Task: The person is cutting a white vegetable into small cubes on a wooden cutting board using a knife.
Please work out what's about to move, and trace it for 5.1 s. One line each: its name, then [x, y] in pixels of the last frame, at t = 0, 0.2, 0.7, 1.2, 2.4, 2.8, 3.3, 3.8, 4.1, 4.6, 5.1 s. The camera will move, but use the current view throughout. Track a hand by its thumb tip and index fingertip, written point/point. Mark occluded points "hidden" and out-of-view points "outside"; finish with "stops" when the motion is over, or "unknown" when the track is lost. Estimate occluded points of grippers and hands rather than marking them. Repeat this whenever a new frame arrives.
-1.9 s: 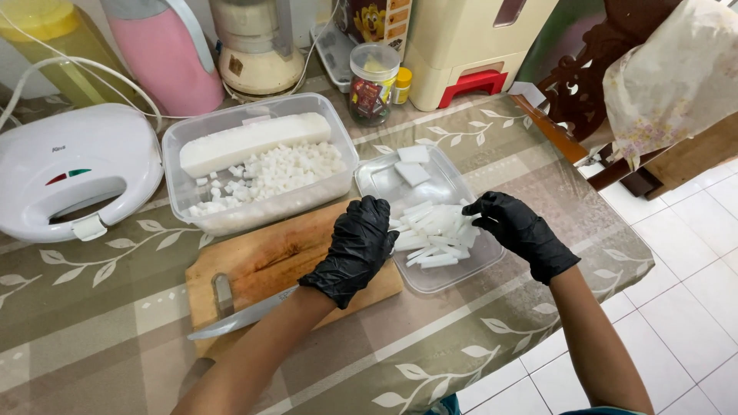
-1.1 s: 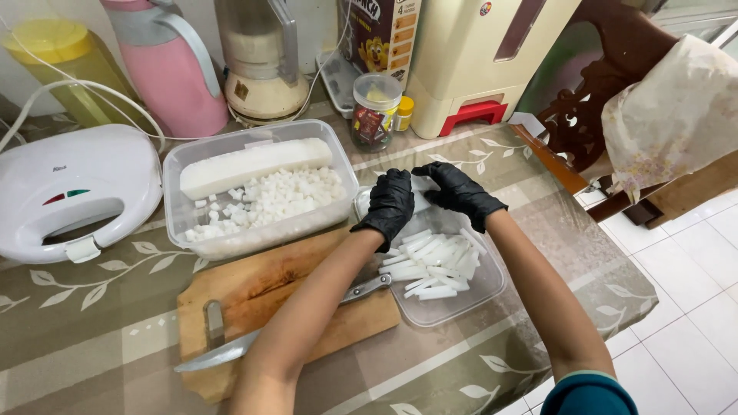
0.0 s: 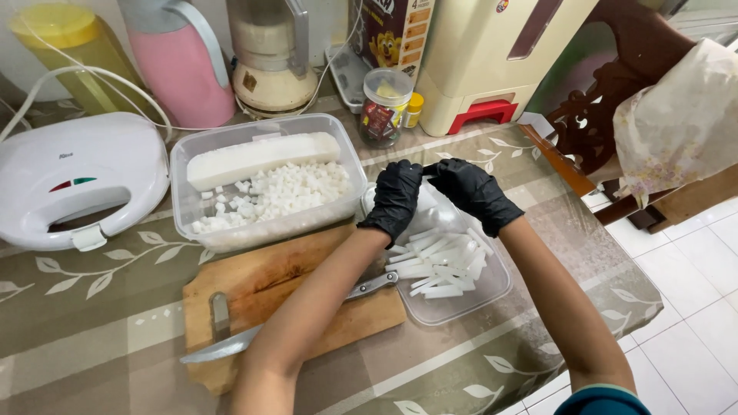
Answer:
kitchen knife with dark handle: [291, 317] [291, 317] [291, 317] [291, 317] [285, 328] [287, 328] [308, 260] [309, 261] [311, 261] [306, 262] [303, 263]
flat white vegetable slice: [427, 176] [415, 192] [293, 271] [279, 283] [279, 288] [279, 288] [284, 280] stops
left hand: [431, 192]/[424, 181] [413, 212]/[405, 202] [295, 271]/[287, 261] [278, 276]/[271, 267] [266, 274]/[256, 247] [275, 284]/[264, 261] [347, 325]/[315, 283] [343, 326]/[306, 281] stops
right hand: [432, 184]/[433, 177] [413, 198]/[411, 189] [303, 264]/[301, 250] [277, 271]/[285, 260] [319, 327]/[315, 310] [316, 313]/[311, 307] [335, 261]/[326, 248] [330, 256]/[322, 248] [333, 255]/[323, 247] [332, 254]/[323, 248] [325, 255]/[316, 250]

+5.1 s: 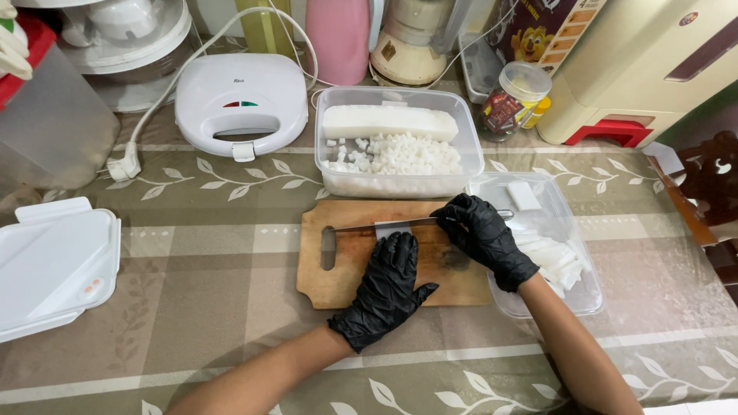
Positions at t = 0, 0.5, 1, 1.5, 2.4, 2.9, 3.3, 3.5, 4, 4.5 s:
kitchen knife with dark handle: [420, 221] [437, 218] [431, 225] [420, 227] [434, 232] [430, 235] [423, 234] [436, 235] [434, 232] [416, 270]
left hand: [436, 286]/[417, 240] [435, 286]/[418, 242] [434, 285]/[417, 244] [435, 286]/[418, 244] [431, 286]/[417, 249] [431, 284]/[417, 247] [436, 282]/[413, 245] [433, 284]/[416, 246] [432, 285]/[419, 248] [400, 236]/[396, 200]
right hand: [443, 220]/[436, 213] [457, 218]/[450, 211] [457, 224]/[447, 217] [443, 227]/[437, 220] [458, 232]/[449, 224] [455, 233]/[447, 226] [447, 234]/[442, 226] [458, 235]/[454, 229] [458, 232]/[452, 226] [433, 265]/[434, 252]

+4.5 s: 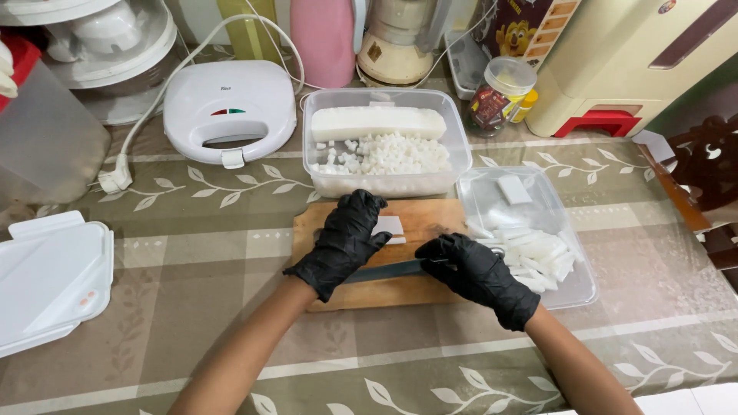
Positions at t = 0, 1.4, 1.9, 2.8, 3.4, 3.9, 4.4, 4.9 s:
flat white vegetable slice: [391, 228] [395, 232] [392, 236] [398, 233] [405, 232] [495, 233] [506, 237] hidden
left hand: [390, 235]/[384, 200] [394, 244]/[383, 215] [395, 243]/[382, 220] [392, 236]/[376, 227] [403, 234]/[396, 226] [502, 228]/[496, 218] [510, 231]/[505, 222] [495, 227]/[492, 217]
right hand: [421, 263]/[422, 250] [413, 246]/[409, 225] [388, 245]/[384, 227] [410, 231]/[404, 218] [532, 231]/[532, 213] [561, 236]/[562, 220] [567, 244]/[561, 227] [570, 244]/[566, 230]

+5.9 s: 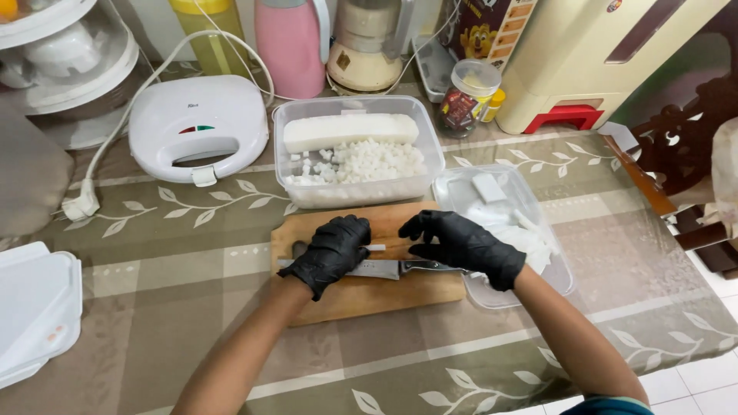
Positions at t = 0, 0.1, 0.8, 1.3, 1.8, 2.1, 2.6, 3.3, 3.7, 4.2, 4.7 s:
flat white vegetable slice: [489, 188] [489, 188] [489, 188] [489, 188] [489, 188] [489, 188] [491, 188] [492, 192] [494, 202] [470, 205] [380, 220]
thin white vegetable strip: [372, 248] [373, 249] [427, 235] [472, 223] hidden hidden hidden hidden hidden hidden hidden
left hand: [372, 249]/[365, 226] [375, 248]/[367, 224] [386, 247]/[383, 216] [460, 235]/[464, 207] [492, 235]/[493, 218] [486, 222]/[484, 204] [481, 197]/[479, 174] [485, 191]/[478, 179] [491, 199]/[484, 188] [468, 206]/[466, 191] [374, 219]/[367, 204]
right hand: [414, 252]/[409, 236] [392, 255]/[391, 239] [370, 255]/[373, 243] [482, 231]/[484, 220] [550, 244]/[551, 232] [553, 237]/[554, 228] [499, 198]/[505, 182] [491, 210]/[497, 185] [500, 206]/[503, 190] [524, 221]/[521, 213] [434, 224]/[430, 200]

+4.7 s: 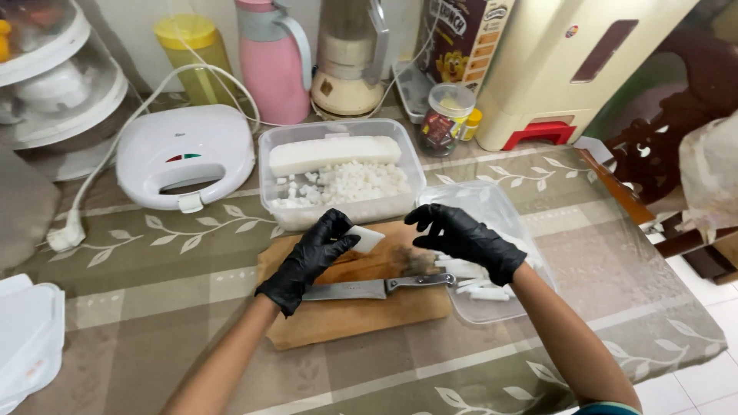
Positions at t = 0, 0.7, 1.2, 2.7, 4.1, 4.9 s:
kitchen knife with dark handle: [363, 289] [363, 289] [363, 289] [364, 245] [378, 248] [375, 249]
flat white vegetable slice: [364, 239] [349, 247] [347, 257] [355, 270] [346, 261] [345, 263]
left hand: [358, 237]/[351, 223] [347, 248]/[340, 237] [349, 255]/[342, 243] [357, 261]/[353, 250] [389, 303]/[366, 266] [389, 302]/[362, 266]
right hand: [416, 240]/[411, 217] [358, 248]/[357, 237] [356, 259]/[359, 254] [395, 260]/[387, 243] [401, 245]/[393, 239] [400, 250]/[394, 245]

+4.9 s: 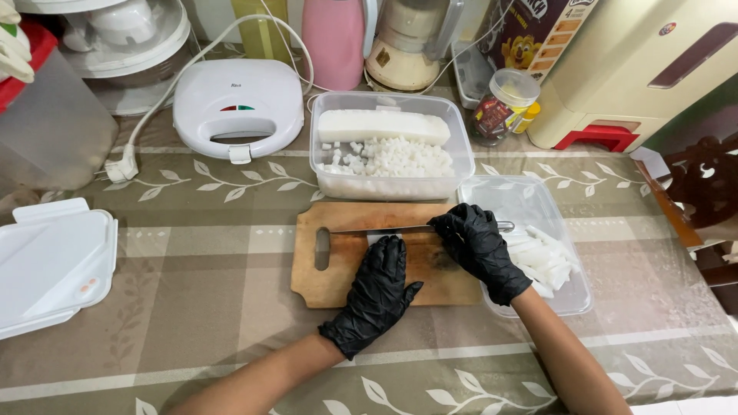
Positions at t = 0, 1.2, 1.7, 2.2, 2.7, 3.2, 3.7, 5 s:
kitchen knife with dark handle: [420, 228] [427, 230] [422, 228] [423, 234] [421, 234] [423, 234] [414, 237] [432, 242]
right hand: [443, 233]/[438, 227] [449, 239]/[442, 225] [446, 240]/[439, 224] [442, 242]/[439, 229] [434, 239]/[438, 222] [449, 248]/[440, 230] [421, 244]/[425, 226] [450, 257]/[443, 237]

